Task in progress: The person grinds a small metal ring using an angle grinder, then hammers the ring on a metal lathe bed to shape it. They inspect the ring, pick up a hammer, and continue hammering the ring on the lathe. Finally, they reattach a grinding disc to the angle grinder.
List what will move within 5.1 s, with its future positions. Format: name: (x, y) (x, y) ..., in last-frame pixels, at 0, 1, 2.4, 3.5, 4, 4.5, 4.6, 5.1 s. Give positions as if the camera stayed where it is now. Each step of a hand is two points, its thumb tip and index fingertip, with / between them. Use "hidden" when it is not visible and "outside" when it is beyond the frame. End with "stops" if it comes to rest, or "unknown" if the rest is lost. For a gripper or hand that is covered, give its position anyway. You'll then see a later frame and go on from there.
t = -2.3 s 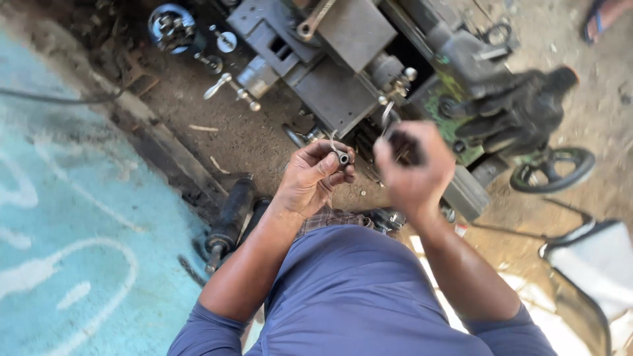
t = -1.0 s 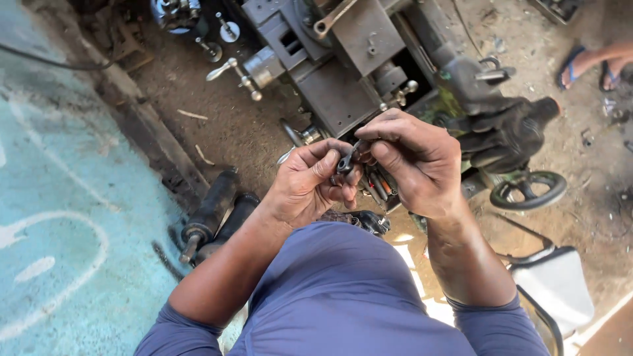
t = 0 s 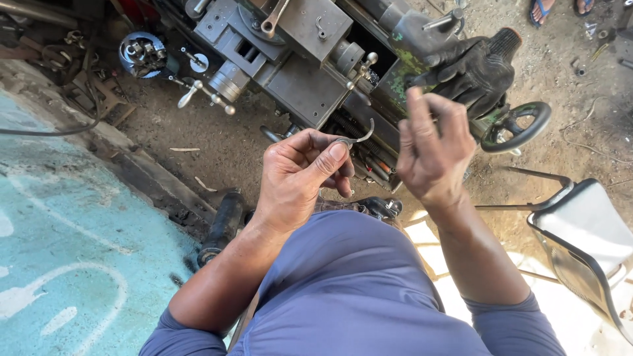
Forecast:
small curved metal piece with ring end: (356, 138) (363, 151) (348, 165) (303, 182) (263, 291) outside outside outside
left hand: (344, 145)/(347, 148) (359, 164)/(358, 147) (353, 180)/(347, 176) (295, 185)/(297, 186) (273, 301)/(263, 291) outside outside outside
right hand: (407, 124)/(403, 99) (368, 153)/(366, 149) (352, 162)/(357, 147) (305, 187)/(307, 183) (267, 277)/(266, 278) (323, 334)/(323, 329) (328, 343)/(329, 339) (355, 339)/(359, 336)

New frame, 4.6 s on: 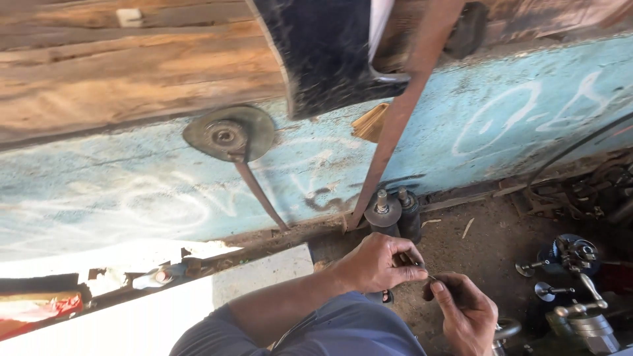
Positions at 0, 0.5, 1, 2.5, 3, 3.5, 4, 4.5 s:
small curved metal piece with ring end: (428, 275) (432, 302) (490, 323) outside outside outside outside hidden
left hand: (427, 276)/(421, 271) (427, 301)/(421, 294) (505, 308)/(498, 304) outside outside outside unknown
right hand: (435, 284)/(429, 285) (441, 311)/(435, 315) (479, 327)/(479, 325) outside outside outside outside unknown

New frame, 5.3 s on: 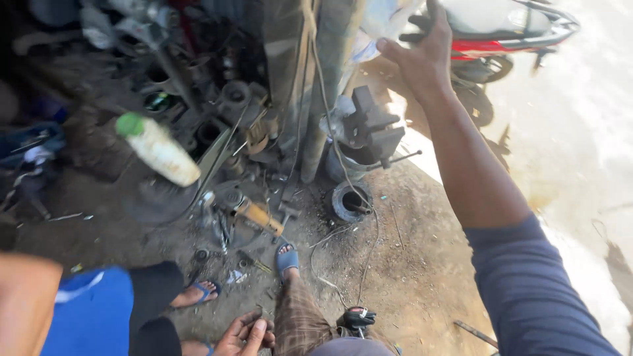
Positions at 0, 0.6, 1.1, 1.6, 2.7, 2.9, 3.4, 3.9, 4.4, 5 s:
small curved metal piece with ring end: hidden hidden (333, 270) (359, 321) (348, 296) (320, 283) (243, 274) (257, 257) (277, 238) hidden
yellow angle grinder: (255, 213) (255, 213) (255, 213) (255, 213) (255, 213) (255, 213) (255, 213) (251, 209) (297, 215) (310, 229)
green grinding disc with pale rim: hidden hidden outside hidden hidden (393, 196) (243, 241) (244, 231) stops
worn gray grinding disc: (229, 197) (229, 197) (229, 197) (229, 197) (229, 197) (229, 197) (229, 197) (262, 194) (295, 190) (304, 207)
left hand: (260, 319)/(259, 310) (258, 217)/(260, 218) (334, 272)/(330, 273) (369, 327)/(361, 325) (357, 302)/(353, 297) (326, 282)/(321, 279) (248, 271)/(243, 274) (261, 261)/(256, 264) (276, 239)/(277, 236) (292, 219)/(302, 213)
right hand: (380, 43)/outside outside outside unknown

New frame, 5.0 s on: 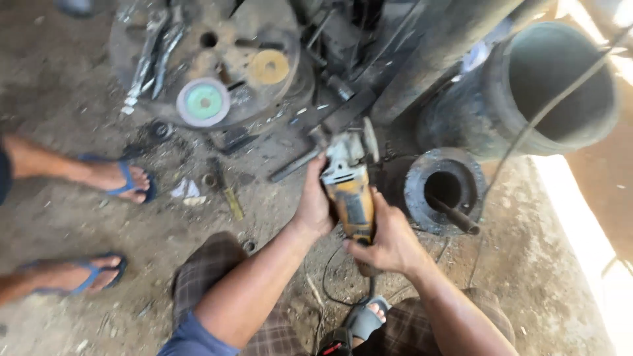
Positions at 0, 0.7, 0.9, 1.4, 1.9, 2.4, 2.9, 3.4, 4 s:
yellow angle grinder: (351, 198) (365, 229) (349, 230) (367, 205) (343, 209) (331, 221) (339, 224) (320, 213) (320, 238)
green grinding disc with pale rim: (204, 103) (204, 103) (204, 103) (204, 103) (204, 103) (204, 103) (204, 103) (204, 103) (236, 129)
worn gray grinding disc: (371, 140) (392, 183) (388, 191) (404, 195) (375, 170) (361, 179) (387, 176) (244, 16) (232, 37)
left hand: (327, 151)/(353, 155) (339, 181)/(368, 200) (335, 186)/(365, 203) (380, 205)/(375, 187) (341, 170)/(361, 178) (318, 180)/(347, 187) (329, 180)/(354, 189) (303, 161)/(334, 177) (304, 155)/(334, 167)
right hand: (338, 244)/(359, 198) (412, 188)/(394, 174) (409, 210)/(400, 167) (410, 164)/(374, 166) (390, 155)/(373, 139) (371, 167)/(364, 176) (382, 176)/(376, 168) (247, 39)/(263, 37) (225, 147)/(233, 139)

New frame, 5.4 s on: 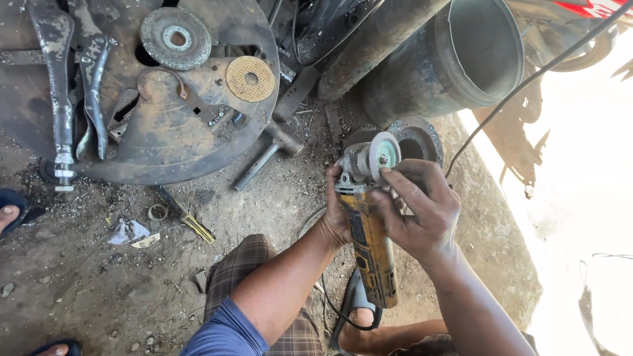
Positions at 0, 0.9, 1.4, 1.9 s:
yellow angle grinder: (367, 232) (357, 230) (359, 231) (352, 238)
left hand: (340, 163)/(389, 171) (330, 164)/(383, 195) (332, 167)/(385, 199) (326, 166)/(376, 205)
right hand: (380, 187)/(385, 166) (393, 173)/(390, 138) (387, 164)/(384, 153) (372, 173)/(374, 160)

